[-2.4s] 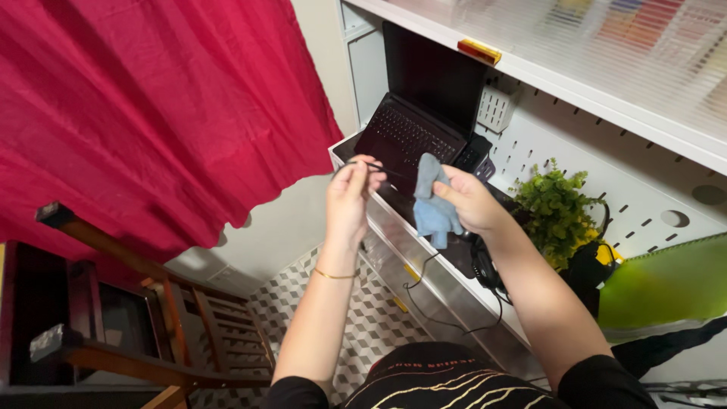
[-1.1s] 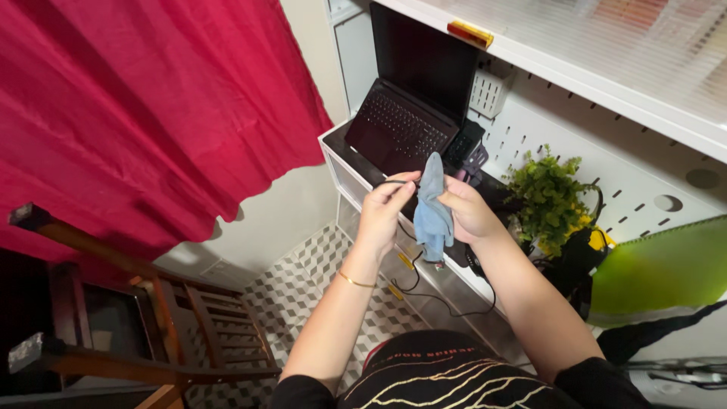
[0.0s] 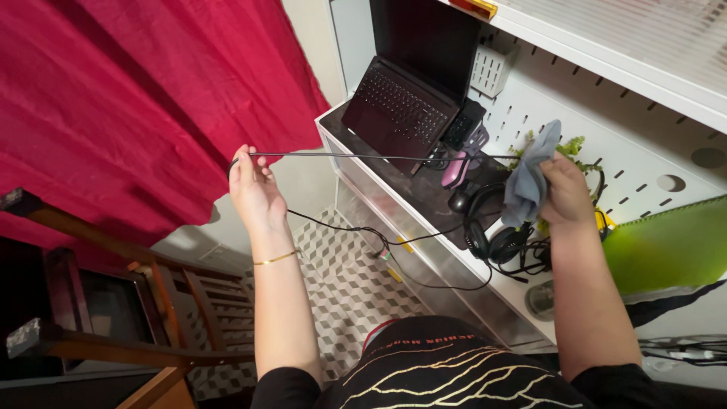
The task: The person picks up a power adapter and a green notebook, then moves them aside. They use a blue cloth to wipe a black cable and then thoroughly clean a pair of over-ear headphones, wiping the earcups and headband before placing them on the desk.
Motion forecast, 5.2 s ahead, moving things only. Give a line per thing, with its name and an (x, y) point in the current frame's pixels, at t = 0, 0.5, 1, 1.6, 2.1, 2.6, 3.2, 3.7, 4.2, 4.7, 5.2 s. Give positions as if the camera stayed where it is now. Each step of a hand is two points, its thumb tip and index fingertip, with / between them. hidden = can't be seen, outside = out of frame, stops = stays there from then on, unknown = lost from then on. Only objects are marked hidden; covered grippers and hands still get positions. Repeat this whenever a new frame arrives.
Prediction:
blue cloth: (528, 180) (468, 178) (443, 189) (466, 191) (491, 191) (523, 207) (562, 205) (517, 185) (467, 188) (472, 183) (475, 183)
black over-ear headphones: (493, 227) (493, 227) (493, 227) (493, 227) (493, 227) (493, 227) (493, 227) (493, 227) (493, 227) (493, 227) (482, 216)
black cable: (341, 156) (380, 182) (410, 221) (329, 178) (293, 135) (271, 163) (254, 161) (280, 127) (349, 216) (404, 247) (424, 261)
left hand: (239, 155)/(244, 148) (339, 160)/(346, 137) (423, 179)/(426, 193) (279, 127)/(292, 140) (185, 131)/(206, 139) (110, 167)/(129, 167) (97, 173)/(116, 175) (207, 152)/(215, 165) (343, 182)/(354, 176) (423, 230)/(421, 219) (430, 224)/(437, 248)
right hand: (542, 162)/(529, 153) (477, 161)/(466, 159) (447, 164)/(431, 164) (472, 172)/(461, 175) (498, 171)/(486, 169) (529, 189)/(518, 183) (574, 187)/(563, 182) (528, 167)/(517, 162) (477, 165)/(466, 163) (486, 161)/(472, 153) (492, 162)/(475, 150)

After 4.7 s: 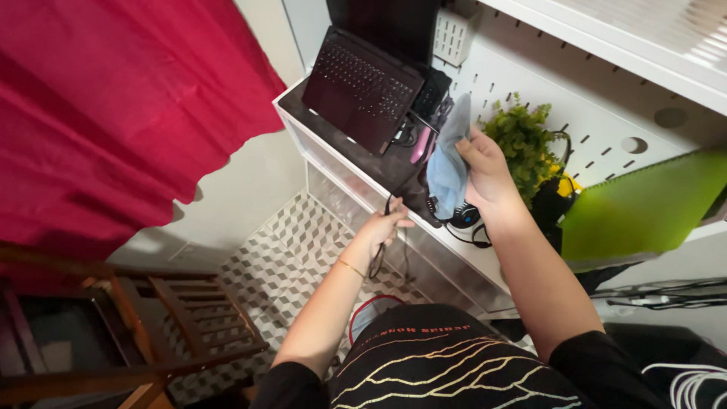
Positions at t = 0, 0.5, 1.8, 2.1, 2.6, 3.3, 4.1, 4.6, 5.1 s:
blue cloth: (449, 165) (451, 166) (491, 162) (473, 166) (408, 192) (443, 124) (394, 164) (384, 115) (276, 248)
black over-ear headphones: (454, 214) (447, 226) (385, 219) (245, 255) hidden hidden hidden hidden hidden
black cable: (384, 233) (405, 246) (367, 230) (269, 176) (261, 234) (246, 246) (272, 293) (243, 271) (245, 257)
left hand: (403, 212)/(401, 200) (410, 204)/(419, 228) (386, 209)/(385, 202) (342, 205)/(339, 186) (302, 246)/(297, 212) (279, 233)/(267, 203) (260, 224)/(272, 218) (273, 261)/(269, 234) (290, 253)/(274, 222)
right hand: (461, 140)/(446, 132) (468, 143)/(449, 130) (497, 143)/(476, 142) (491, 140)/(474, 142) (408, 173)/(408, 172) (462, 108)/(460, 97) (413, 132)/(397, 134) (405, 99)/(376, 85) (285, 268)/(267, 215)

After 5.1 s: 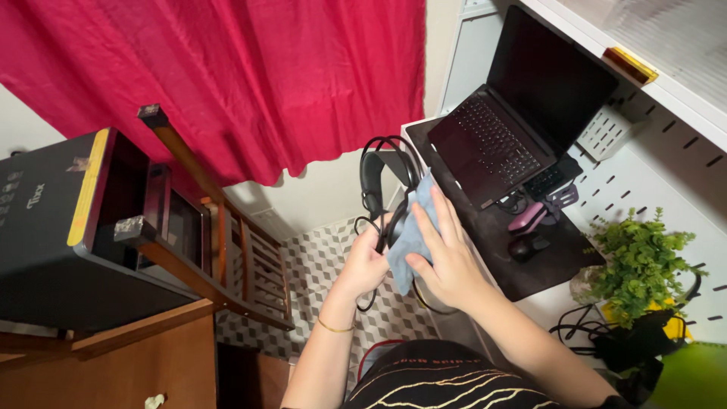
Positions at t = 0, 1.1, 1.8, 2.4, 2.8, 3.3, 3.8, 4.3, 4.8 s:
blue cloth: (410, 236) (476, 175) (482, 186) (446, 222) (433, 230) (470, 234) (472, 228) (495, 224) (479, 239)
black over-ear headphones: (386, 193) (439, 223) (448, 232) (433, 204) (411, 188) (436, 198) (449, 191) (461, 221) (452, 207)
black cable: (368, 233) (422, 257) (402, 252) (400, 247) (388, 222) (392, 230) (410, 241) (407, 237) (394, 234)
left hand: (406, 247)/(404, 216) (441, 283)/(443, 249) (434, 279)/(434, 255) (430, 254)/(426, 231) (408, 221)/(410, 213) (422, 229)/(421, 215) (451, 252)/(450, 232) (440, 250)/(442, 231) (424, 239)/(422, 220)
right hand: (409, 256)/(417, 206) (484, 161)/(483, 150) (492, 174)/(491, 163) (457, 218)/(470, 186) (418, 264)/(416, 235) (471, 237)/(496, 199) (476, 217)/(498, 186) (498, 210)/(521, 174) (488, 239)/(479, 183)

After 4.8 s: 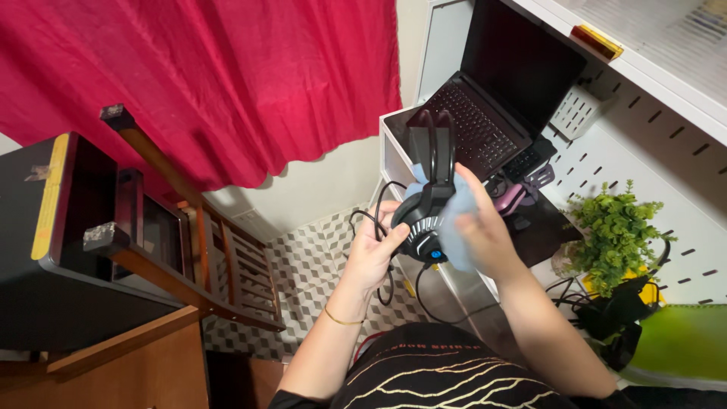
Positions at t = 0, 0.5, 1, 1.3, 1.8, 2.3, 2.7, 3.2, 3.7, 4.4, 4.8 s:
blue cloth: (457, 222) (443, 219) (467, 209) (487, 202) (475, 207) (478, 221) (489, 204) (502, 179) (477, 184) (439, 222) (472, 222)
black over-ear headphones: (429, 193) (422, 184) (431, 184) (436, 180) (428, 179) (436, 178) (438, 182) (433, 186) (425, 189) (412, 207) (446, 212)
black cable: (375, 225) (379, 228) (393, 252) (394, 262) (389, 262) (380, 256) (390, 263) (394, 266) (389, 259) (391, 249) (416, 251)
left hand: (405, 228)/(402, 209) (412, 234)/(407, 214) (437, 238)/(431, 222) (440, 245)/(434, 228) (433, 247)/(427, 229) (441, 252)/(430, 219) (443, 257)/(435, 232) (419, 249)/(427, 232) (422, 247)/(424, 233) (442, 268)/(431, 247) (459, 272)/(450, 259)
right hand: (466, 220)/(453, 167) (436, 213)/(442, 196) (477, 192)/(466, 186) (499, 183)/(482, 177) (472, 206)/(468, 181) (470, 227)/(479, 189) (487, 200)/(492, 182) (500, 167)/(499, 146) (463, 191)/(474, 163) (431, 227)/(440, 209) (468, 219)/(474, 204)

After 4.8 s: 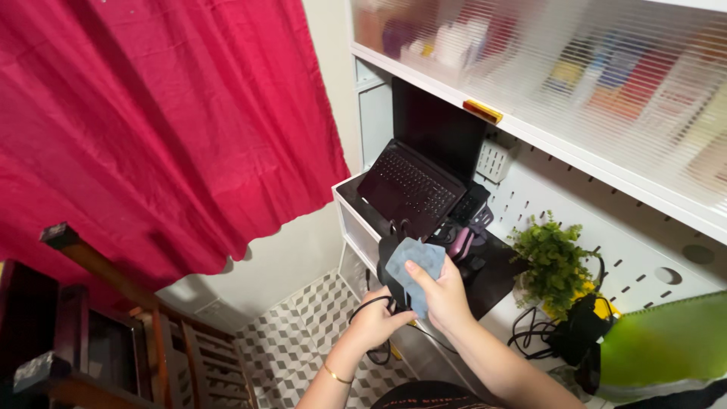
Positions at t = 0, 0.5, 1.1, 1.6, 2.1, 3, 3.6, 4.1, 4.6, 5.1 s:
blue cloth: (415, 267) (426, 258) (423, 250) (388, 283) (433, 238) (419, 265) (495, 292) (487, 293) (482, 289) (473, 302)
black over-ear headphones: (393, 261) (398, 258) (379, 254) (345, 267) (352, 271) (371, 282) (412, 273) (421, 280) (411, 271) (400, 258)
black cable: (373, 304) (373, 305) (346, 311) (357, 336) (326, 326) (390, 347) (445, 340) (455, 326) (448, 316) (393, 300)
left hand: (416, 317)/(406, 305) (417, 312)/(410, 294) (402, 306)/(390, 276) (366, 274)/(368, 252) (364, 294)/(371, 284) (354, 288)/(365, 290) (403, 250)/(413, 256) (411, 255)/(418, 263) (396, 248)/(398, 257) (373, 236)/(377, 246)
right hand: (410, 264)/(413, 250) (422, 251)/(417, 237) (422, 233)/(414, 226) (386, 283)/(388, 271) (439, 232)/(436, 218) (419, 260)/(410, 251) (498, 289)/(489, 287) (487, 290)/(497, 290) (469, 293)/(477, 287) (414, 278)/(419, 255)

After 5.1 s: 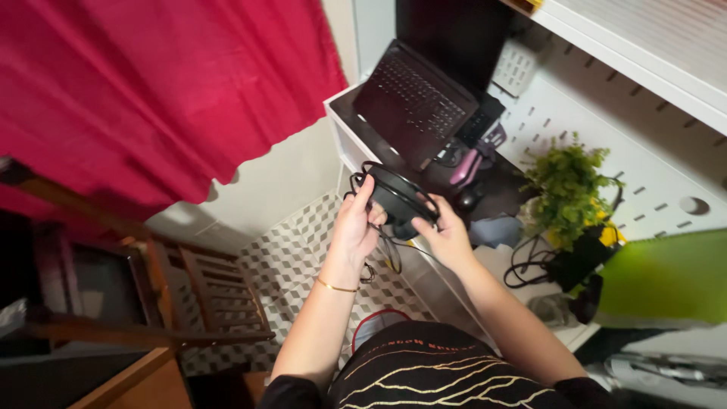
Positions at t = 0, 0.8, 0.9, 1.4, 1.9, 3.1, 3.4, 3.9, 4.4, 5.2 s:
black over-ear headphones: (399, 201) (371, 144) (378, 143) (381, 145) (401, 131) (358, 182) (365, 177) (338, 180) (282, 181) (261, 175)
black cable: (389, 252) (302, 229) (305, 228) (355, 276) (365, 271) (329, 321) (329, 321) (329, 321) (357, 254) (351, 300)
left hand: (368, 178)/(373, 189) (286, 246)/(285, 258) (284, 249)/(284, 260) (330, 274)/(331, 275) (346, 283)/(337, 280) (342, 213)/(326, 191) (318, 207)/(270, 179) (285, 182)/(254, 146) (229, 194)/(188, 176) (230, 210)/(185, 202)
right hand: (414, 221)/(421, 196) (415, 140)/(405, 124) (423, 134)/(409, 128) (430, 131)/(418, 129) (454, 121)/(441, 123) (401, 175)/(388, 164) (416, 162)/(400, 156) (416, 128)/(383, 125) (384, 246)/(377, 246) (369, 230)/(347, 245)

